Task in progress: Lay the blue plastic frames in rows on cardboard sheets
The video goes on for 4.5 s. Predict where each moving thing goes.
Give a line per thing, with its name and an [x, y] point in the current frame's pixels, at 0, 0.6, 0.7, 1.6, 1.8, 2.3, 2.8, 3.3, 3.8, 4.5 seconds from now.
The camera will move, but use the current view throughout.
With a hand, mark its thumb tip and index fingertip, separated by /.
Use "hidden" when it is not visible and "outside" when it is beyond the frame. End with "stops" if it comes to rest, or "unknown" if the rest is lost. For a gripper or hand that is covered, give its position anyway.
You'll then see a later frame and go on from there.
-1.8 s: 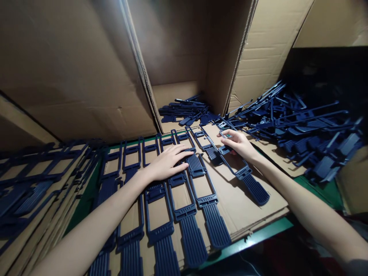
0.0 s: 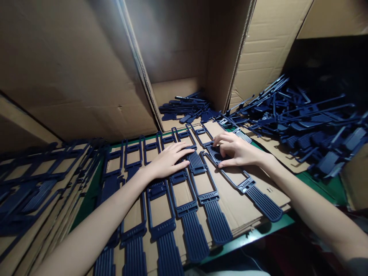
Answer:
blue plastic frame with ribbed paddle: [245, 183] [240, 186] stops
right hand: [221, 169]/[228, 159] [218, 168]/[219, 158] [218, 168]/[215, 155] [219, 152]/[218, 155] [218, 155]/[217, 156] [218, 165]/[214, 155] [218, 165]/[209, 158] [218, 166]/[209, 158] [218, 168]/[209, 156] [216, 162]/[209, 154]

